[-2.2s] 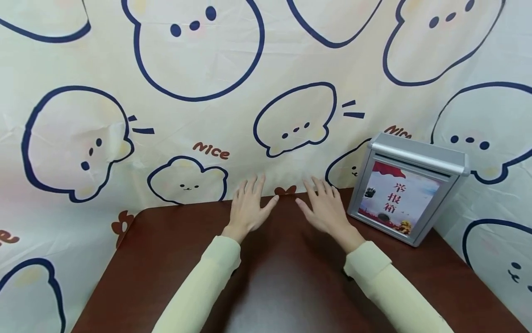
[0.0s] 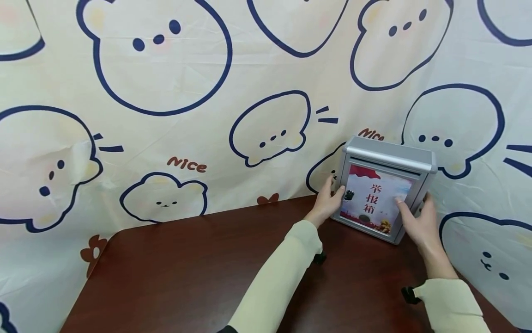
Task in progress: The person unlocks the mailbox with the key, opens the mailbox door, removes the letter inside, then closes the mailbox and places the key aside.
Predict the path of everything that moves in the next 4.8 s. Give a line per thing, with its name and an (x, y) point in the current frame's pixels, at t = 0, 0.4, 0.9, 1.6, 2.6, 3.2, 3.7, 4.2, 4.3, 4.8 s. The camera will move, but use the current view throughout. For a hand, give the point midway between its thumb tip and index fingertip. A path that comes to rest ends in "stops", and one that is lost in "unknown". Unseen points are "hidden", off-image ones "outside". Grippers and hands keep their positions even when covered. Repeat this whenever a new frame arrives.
silver mailbox with picture door: (382, 191) (382, 190) (381, 190) (381, 185) (370, 171) (338, 161) (305, 158) (272, 160) (267, 162) (247, 167)
small black key: (348, 195) (348, 195) (349, 195) (348, 191) (336, 180) (304, 173) (274, 174) (246, 180) (241, 182) (224, 190)
left hand: (332, 179) (337, 182) (337, 182) (335, 177) (322, 166) (293, 162) (262, 163) (232, 169) (227, 170) (208, 179)
right hand: (408, 193) (401, 197) (401, 197) (399, 196) (390, 181) (354, 173) (326, 168) (295, 167) (291, 167) (272, 169)

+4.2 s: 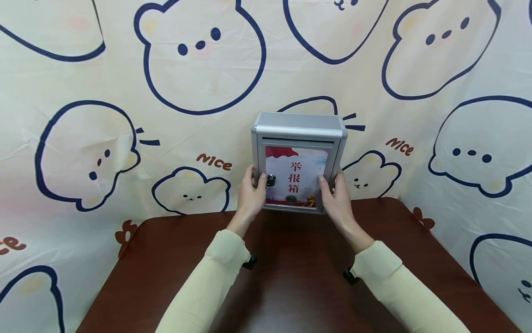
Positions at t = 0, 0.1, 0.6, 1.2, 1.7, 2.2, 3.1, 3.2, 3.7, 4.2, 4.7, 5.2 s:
silver mailbox with picture door: (298, 163) (292, 164) (273, 168) (264, 176) (263, 183) (263, 189) stops
small black key: (271, 180) (266, 181) (250, 188) (243, 196) (245, 203) (245, 208) stops
left hand: (257, 168) (253, 169) (234, 177) (227, 187) (229, 194) (228, 199) (229, 203) (229, 204) (227, 204) (221, 202) (211, 168) (222, 151)
right hand: (320, 171) (316, 170) (297, 171) (289, 175) (287, 181) (286, 186) (286, 192) (286, 192) (287, 192) (293, 199) (274, 213) (246, 216)

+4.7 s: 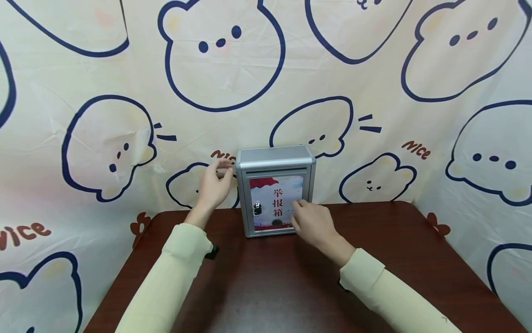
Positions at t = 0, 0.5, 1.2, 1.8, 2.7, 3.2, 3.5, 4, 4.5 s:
left hand: (226, 165) (237, 148) stops
right hand: (287, 212) (259, 214) (252, 214) stops

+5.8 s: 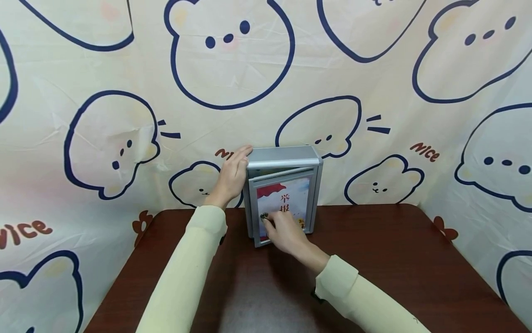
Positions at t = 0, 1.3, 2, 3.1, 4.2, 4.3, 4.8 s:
small black key: (265, 217) (275, 230) (285, 237) (304, 245) (324, 246) (327, 246) (329, 245)
right hand: (261, 227) (271, 238) (280, 245) (300, 249) (318, 247) (320, 247) (322, 246)

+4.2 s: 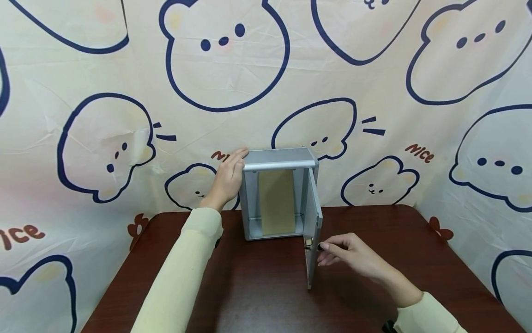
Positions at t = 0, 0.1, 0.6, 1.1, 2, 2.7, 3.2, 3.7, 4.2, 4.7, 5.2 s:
left hand: (240, 154) (240, 154) (240, 154) (240, 154) (240, 154) (240, 153) (240, 154) (239, 154) (239, 150) (238, 161) (257, 187)
right hand: (314, 249) (316, 248) (319, 247) (328, 233) (312, 232) (316, 238) stops

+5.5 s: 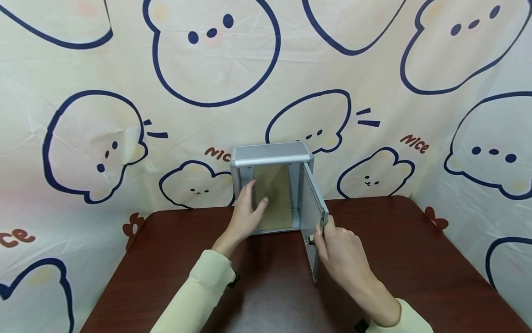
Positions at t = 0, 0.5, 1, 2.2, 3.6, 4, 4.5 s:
brown paper envelope: (274, 196) (274, 196) (273, 196) (274, 197) (272, 200) (270, 208) (268, 221)
left hand: (257, 188) (255, 188) (254, 190) (256, 198) (255, 200) (253, 206) (250, 219)

